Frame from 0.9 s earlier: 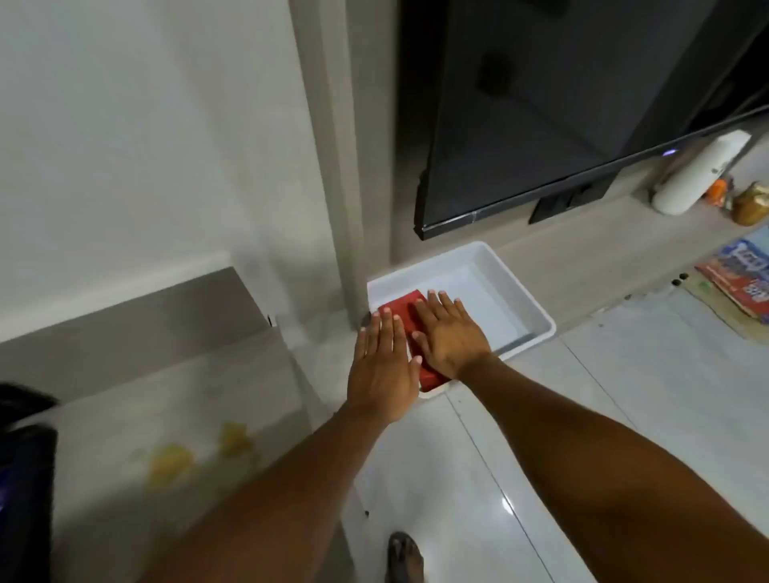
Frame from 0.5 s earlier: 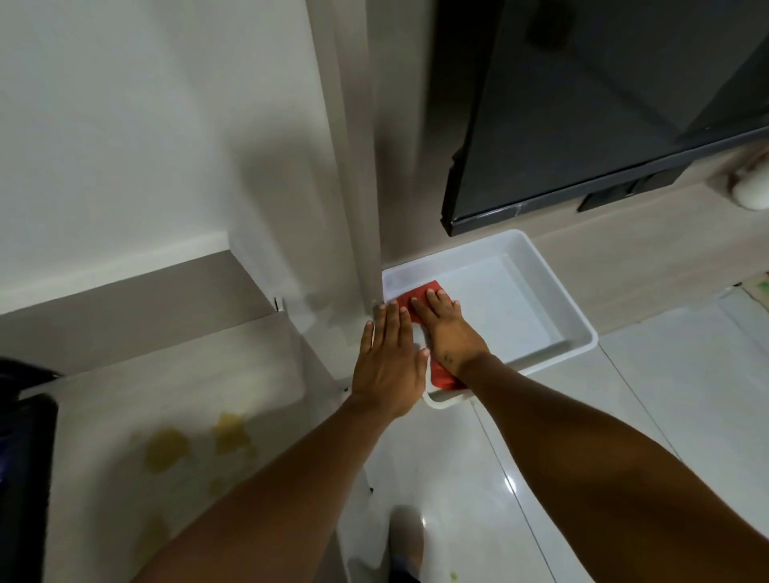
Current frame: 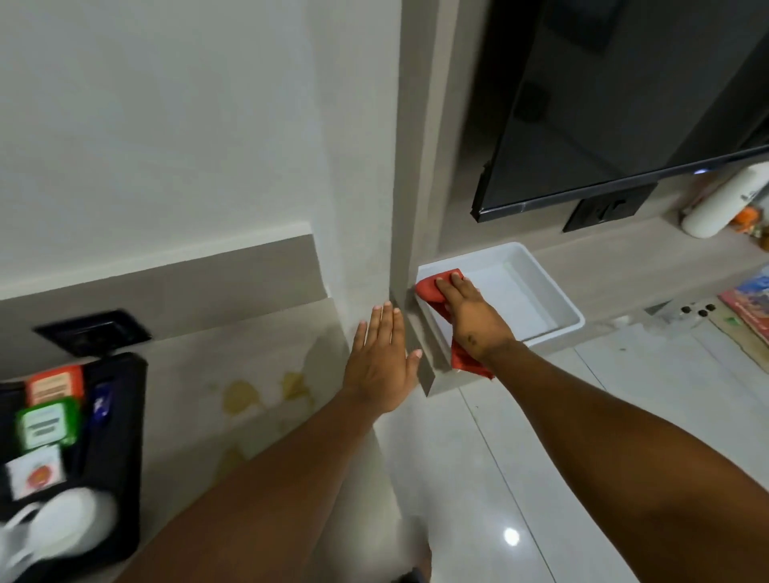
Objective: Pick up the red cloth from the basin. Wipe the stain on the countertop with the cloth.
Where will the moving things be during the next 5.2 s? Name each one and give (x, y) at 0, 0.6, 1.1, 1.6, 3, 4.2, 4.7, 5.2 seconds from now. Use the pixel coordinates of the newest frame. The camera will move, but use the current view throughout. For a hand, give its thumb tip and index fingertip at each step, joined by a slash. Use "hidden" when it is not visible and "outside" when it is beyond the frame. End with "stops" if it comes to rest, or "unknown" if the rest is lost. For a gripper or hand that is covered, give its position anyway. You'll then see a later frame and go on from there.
red cloth: (458, 322) (332, 549) (319, 523) (339, 509) (325, 401) (249, 368) (219, 370) (222, 370)
left hand: (415, 350)/(396, 310) outside/(179, 521) outside/(175, 522) outside/(178, 522) stops
right hand: (442, 325)/(444, 277) (333, 508)/(357, 470) (304, 485)/(323, 446) (322, 481)/(340, 442) (308, 383)/(312, 358) (229, 363)/(228, 342) (201, 368)/(191, 350) (203, 369)/(195, 348)

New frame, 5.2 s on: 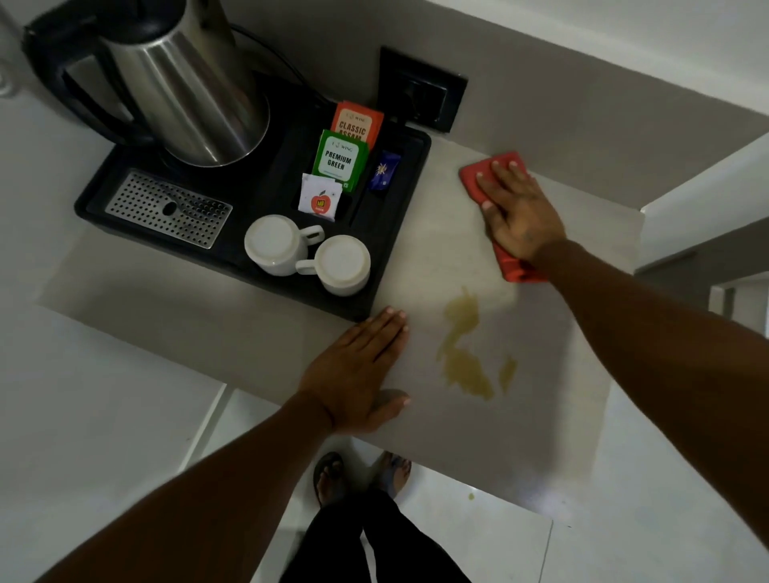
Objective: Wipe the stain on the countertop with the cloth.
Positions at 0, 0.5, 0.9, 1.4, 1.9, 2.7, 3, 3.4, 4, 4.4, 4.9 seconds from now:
red cloth: (507, 218) (506, 241) (475, 299) (481, 330) (469, 337) (483, 432) (499, 319) (467, 413) (445, 426) (489, 394) (535, 403)
left hand: (405, 392)/(402, 322) (405, 391)/(402, 321) (404, 391)/(402, 324) (404, 390)/(401, 325) (404, 391)/(402, 324) (357, 392)/(356, 329) (377, 402)/(374, 334) (359, 411)/(355, 342) (361, 413)/(357, 344) (363, 412)/(358, 343) (421, 416)/(399, 341)
right hand: (488, 203)/(484, 173) (487, 225)/(480, 201) (457, 291)/(442, 271) (465, 323)/(451, 299) (456, 328)/(443, 297) (468, 412)/(465, 375) (482, 286)/(497, 259) (451, 402)/(444, 365) (431, 410)/(436, 372) (477, 359)/(497, 336) (534, 377)/(542, 346)

